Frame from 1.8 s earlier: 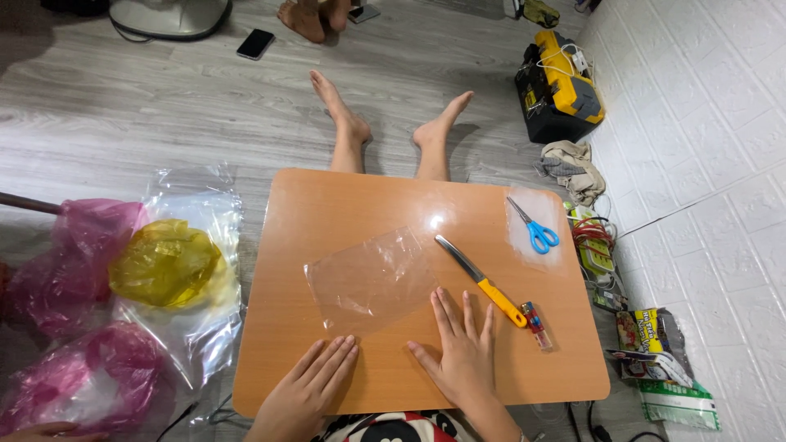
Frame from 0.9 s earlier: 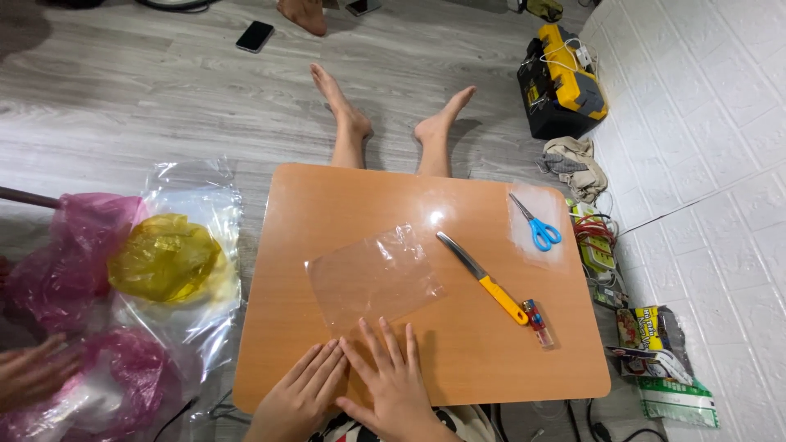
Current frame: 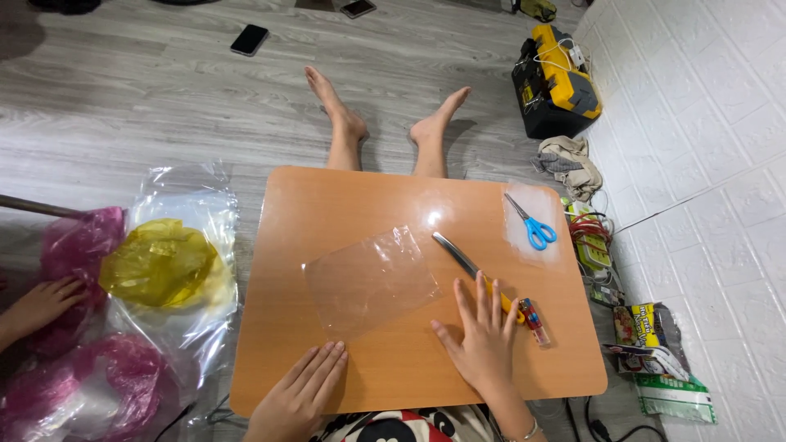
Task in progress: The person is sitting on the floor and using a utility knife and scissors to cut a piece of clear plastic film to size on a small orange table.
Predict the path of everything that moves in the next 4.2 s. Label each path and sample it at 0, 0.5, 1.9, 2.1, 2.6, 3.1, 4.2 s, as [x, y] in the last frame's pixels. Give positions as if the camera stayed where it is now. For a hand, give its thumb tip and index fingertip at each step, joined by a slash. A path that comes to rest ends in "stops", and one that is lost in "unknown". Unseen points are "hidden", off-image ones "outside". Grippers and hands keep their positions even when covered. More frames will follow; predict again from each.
right hand: [433, 324]/[457, 279] [337, 404]/[346, 352] [419, 332]/[455, 291] [389, 354]/[406, 307] [331, 400]/[350, 340] [403, 349]/[429, 301] [335, 403]/[348, 339]

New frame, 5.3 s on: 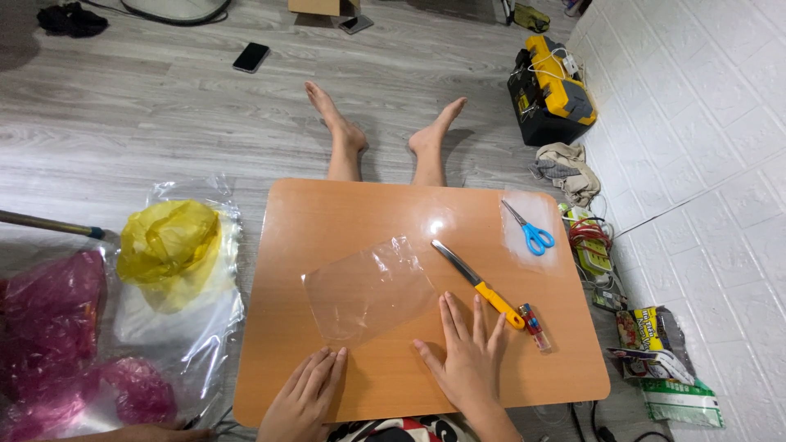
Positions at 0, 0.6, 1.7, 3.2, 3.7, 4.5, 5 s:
yellow-handled knife: [478, 284] [480, 284] [462, 368] [445, 327] [446, 327] [458, 336] [438, 319]
clear plastic film: [371, 291] [328, 304] [356, 297] stops
left hand: [332, 402]/[343, 353] [403, 409]/[376, 347] [369, 329]/[375, 300] [404, 303]/[369, 247] [405, 311]/[368, 246] stops
right hand: [416, 344]/[445, 298] [485, 308]/[494, 290] [482, 386]/[476, 369] [456, 351]/[460, 331] [459, 352]/[462, 332] [471, 359]/[473, 340] [450, 342]/[453, 322]

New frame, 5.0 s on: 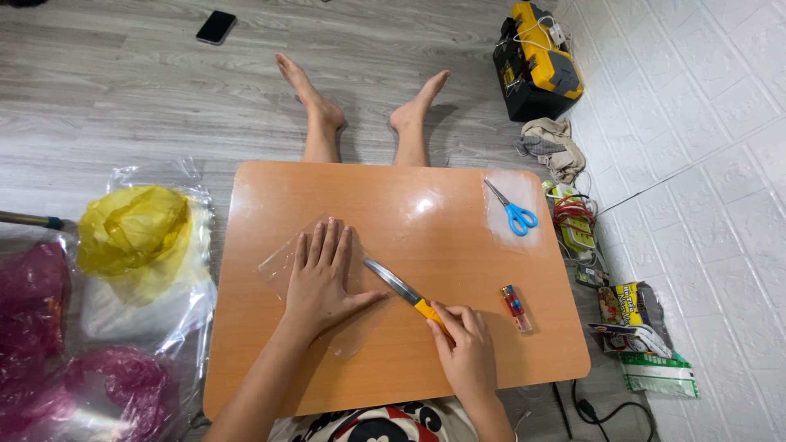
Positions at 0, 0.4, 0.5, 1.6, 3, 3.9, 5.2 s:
yellow-handled knife: [419, 303] [418, 304] [421, 305] [404, 291] [390, 284] [380, 267] [359, 243]
right hand: [432, 325]/[435, 305] [431, 326]/[434, 306] [433, 327]/[437, 307] [418, 312]/[422, 294] [405, 301]/[411, 286] [394, 289]/[400, 273] [371, 261]/[378, 246]

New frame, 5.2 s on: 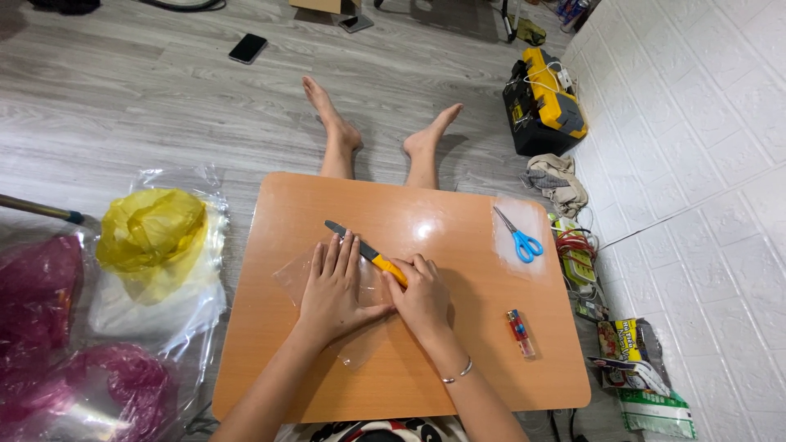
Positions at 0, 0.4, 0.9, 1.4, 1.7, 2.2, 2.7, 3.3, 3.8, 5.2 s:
yellow-handled knife: [376, 258] [370, 241] [416, 235] stops
clear plastic film: [340, 296] [340, 297] [351, 300] [369, 296] [470, 331] [483, 321] [368, 302] [333, 322] [366, 282] [374, 275]
red lighter: [521, 333] [521, 333] [521, 333] [535, 343] [557, 343] [547, 335] [523, 337] [520, 322] [525, 336] [525, 336]
left hand: [394, 309]/[355, 241] [394, 312]/[356, 241] [376, 281]/[360, 242] [344, 271]/[325, 265] [443, 300]/[440, 305] [450, 292]/[448, 291] [336, 289]/[347, 262] [357, 353]/[349, 315] [336, 342]/[340, 320] [360, 234]/[366, 232]
right hand: [385, 277]/[392, 263] [379, 259]/[385, 247] [425, 254]/[437, 241] [523, 342]/[534, 330] [543, 349]/[556, 331] [534, 330]/[544, 321] [511, 337]/[524, 323] [505, 323]/[528, 307] [459, 311]/[469, 292] [393, 252]/[391, 246]

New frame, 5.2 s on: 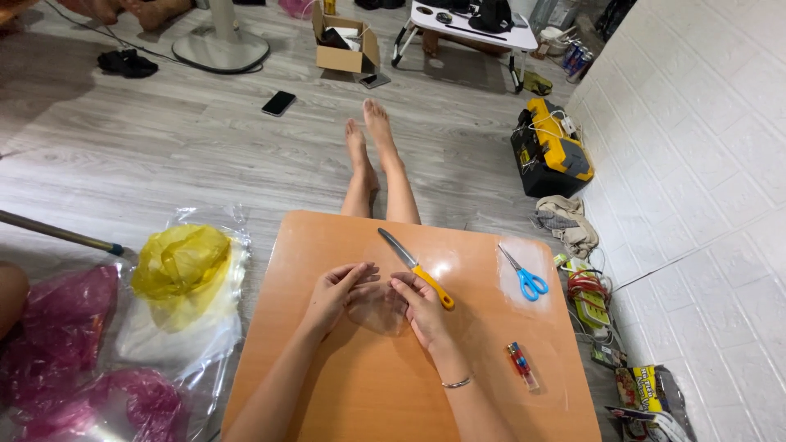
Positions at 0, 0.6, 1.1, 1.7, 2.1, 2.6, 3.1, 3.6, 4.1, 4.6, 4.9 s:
clear plastic film: [377, 304] [379, 302] [383, 333] [395, 297] [397, 297] [394, 299] [394, 299] [395, 299] [395, 321] [392, 343] [380, 334]
left hand: [363, 265]/[370, 263] [365, 268]/[370, 263] [382, 298]/[386, 296] [367, 276]/[370, 271] [365, 273]/[367, 270] [360, 272]/[363, 272] [359, 272]/[363, 272] [361, 271]/[365, 272] [356, 279]/[370, 289] [382, 313]/[384, 312] [374, 304]/[375, 301]
right hand: [395, 282]/[393, 276] [395, 283]/[394, 275] [414, 278]/[399, 280] [426, 272]/[426, 268] [429, 271]/[428, 267] [428, 271]/[427, 268] [429, 270]/[427, 269] [431, 270]/[429, 269] [427, 277]/[426, 277] [406, 299]/[406, 299] [394, 302]/[409, 263]

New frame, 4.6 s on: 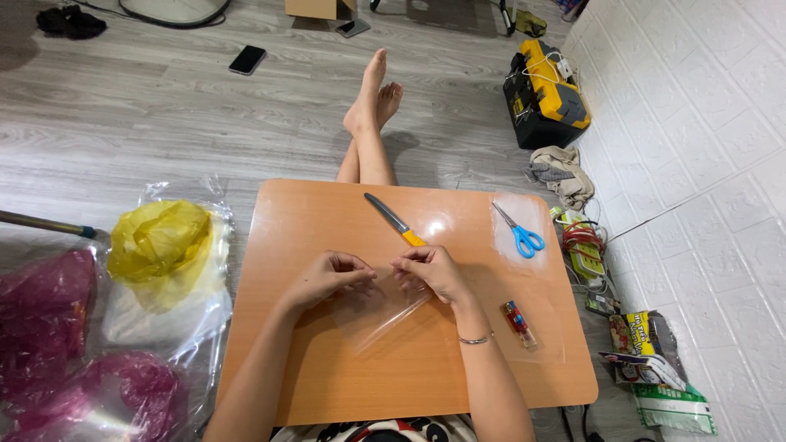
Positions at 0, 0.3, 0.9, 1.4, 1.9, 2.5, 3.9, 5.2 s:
clear plastic film: [383, 307] [371, 299] [358, 290] [371, 283] [368, 279] [369, 285] [360, 282] [364, 278]
left hand: [371, 278]/[373, 276] [363, 269]/[364, 266] [354, 260]/[357, 258] [354, 260]/[357, 257] [358, 263]/[354, 246] [378, 336]/[374, 302] [375, 350]/[361, 311] [358, 363]/[349, 327]
right hand: [396, 262]/[396, 262] [383, 266]/[397, 225] [370, 303]/[361, 276] [381, 343]/[372, 292] [384, 346]/[376, 300] [391, 338]/[379, 300] [391, 336]/[376, 295] [404, 324]/[402, 277]

